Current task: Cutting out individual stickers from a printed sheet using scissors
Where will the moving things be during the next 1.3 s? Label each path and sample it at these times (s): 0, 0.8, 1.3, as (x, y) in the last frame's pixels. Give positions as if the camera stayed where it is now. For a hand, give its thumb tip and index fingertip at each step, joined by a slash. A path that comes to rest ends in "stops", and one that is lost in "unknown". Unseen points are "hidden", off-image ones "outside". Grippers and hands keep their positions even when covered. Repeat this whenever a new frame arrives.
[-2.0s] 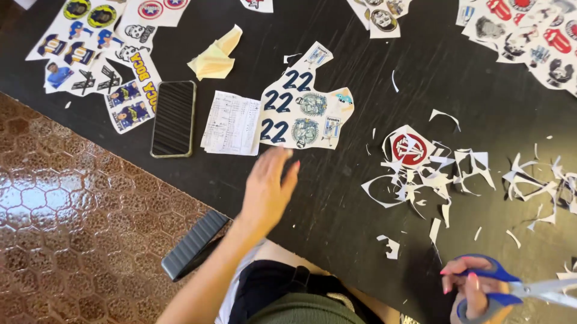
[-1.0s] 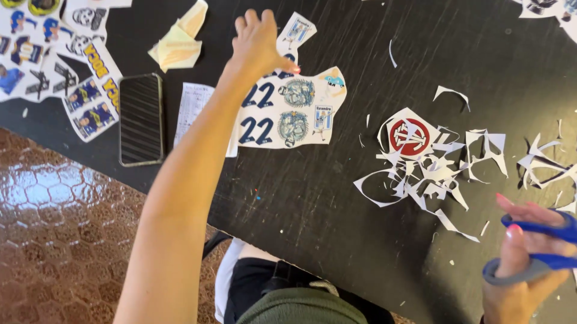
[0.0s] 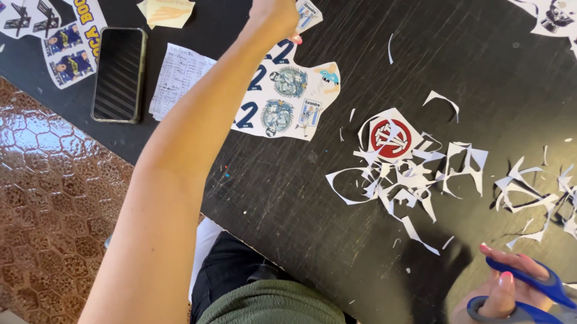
blue-handled scissors: (545, 297) (464, 289) (411, 245)
sticker sheet with two blue portrait emblems: (283, 94) (266, 176) (234, 186)
left hand: (290, 28)/(288, 22) (285, 258)/(271, 193) (218, 212)/(220, 197)
right hand: (512, 272)/(524, 259) (413, 258)/(415, 257) (360, 238)/(355, 211)

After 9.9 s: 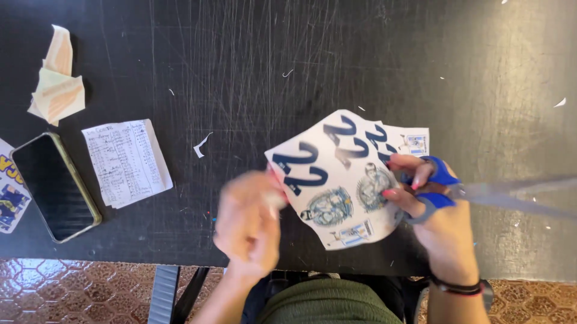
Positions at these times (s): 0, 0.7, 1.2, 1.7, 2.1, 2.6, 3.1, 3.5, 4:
blue-handled scissors: (460, 191) (384, 249) (372, 235) (373, 234) (370, 242) (390, 219) (373, 223) (389, 205) (400, 210)
sticker sheet with two blue portrait emblems: (347, 184) (333, 95) (363, 132) (370, 132) (370, 136) (400, 167) (383, 158) (385, 182) (382, 181)
left hand: (268, 198)/(276, 190) (295, 130)/(303, 131) (317, 164)/(315, 179) (322, 171)/(320, 183) (328, 179)/(334, 175) (345, 210)/(347, 223) (325, 174)/(325, 193) (317, 187)/(290, 209) (315, 188)/(289, 213)
right hand: (388, 195)/(419, 190) (386, 285)/(376, 289) (359, 273)/(360, 277) (344, 261)/(367, 282) (336, 259)/(361, 287) (352, 256)/(367, 276) (354, 259)/(352, 275) (378, 252)/(396, 276) (393, 254)/(444, 278)

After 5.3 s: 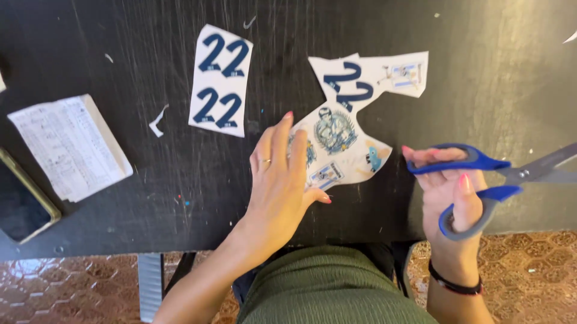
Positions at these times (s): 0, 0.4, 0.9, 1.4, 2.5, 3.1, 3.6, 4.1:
blue-handled scissors: (521, 175) (508, 161) (495, 153) (468, 169) (378, 213) (380, 212) (393, 215) (398, 217)
sticker sheet with two blue portrait emblems: (335, 135) (337, 131) (343, 139) (327, 121) (343, 136) (344, 140) (372, 156) (369, 155)
left hand: (324, 201)/(303, 138) (324, 196)/(305, 125) (303, 167)/(271, 124) (308, 150)/(327, 185) (315, 172)/(329, 201) (296, 163)/(311, 155) (338, 178)/(350, 116) (332, 182)/(338, 127)
right hand: (461, 179)/(435, 158) (423, 155)/(436, 138) (404, 152)/(428, 152) (417, 189)/(406, 197) (360, 249)/(399, 257) (366, 242)/(403, 261) (376, 255)/(383, 266) (356, 225)/(360, 234)

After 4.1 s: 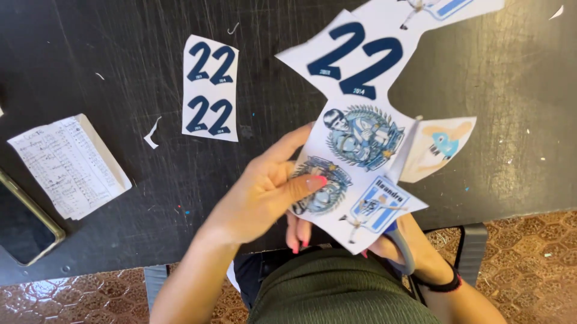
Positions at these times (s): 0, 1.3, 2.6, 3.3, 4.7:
blue-handled scissors: (395, 212) (413, 110) (409, 2) outside (389, 205)
sticker sheet with two blue portrait emblems: (359, 151) (324, 136) (307, 136) (334, 123) (292, 178)
small blue cartoon sticker: hidden (365, 115) outside outside hidden
left hand: (324, 182)/(327, 127) (313, 167)/(305, 138) (301, 159)/(276, 131) (329, 150)/(319, 122) (255, 184)/(278, 135)
right hand: (353, 223)/(359, 231) (369, 127)/(395, 99) (378, 38)/(376, 56) outside (390, 255)/(403, 255)

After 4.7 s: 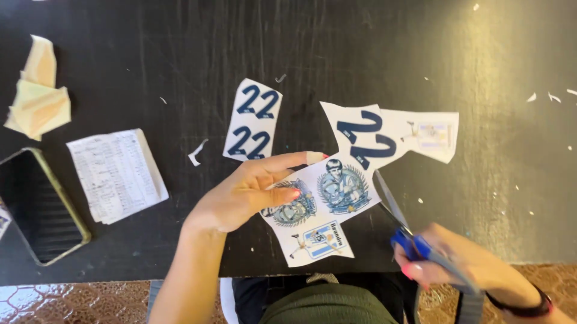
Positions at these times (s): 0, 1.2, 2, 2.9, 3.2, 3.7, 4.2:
blue-handled scissors: (406, 230) (387, 213) (521, 229) (366, 245) (366, 226) stops
sticker sheet with two blue portrait emblems: (332, 193) (325, 210) (272, 196) (325, 140) (341, 156) (342, 161) (343, 167)
left hand: (301, 195)/(322, 158) (308, 197)/(318, 183) (249, 213)/(252, 208) (317, 189)/(321, 193) (328, 204)/(329, 208) (328, 209)/(329, 215) (335, 212)/(334, 220)
right hand: (409, 272)/(416, 280) (376, 245)/(417, 266) (472, 225)/(455, 231) (346, 280)/(350, 295) (341, 257)/(350, 284) (343, 258)/(352, 276) (347, 256)/(359, 277)

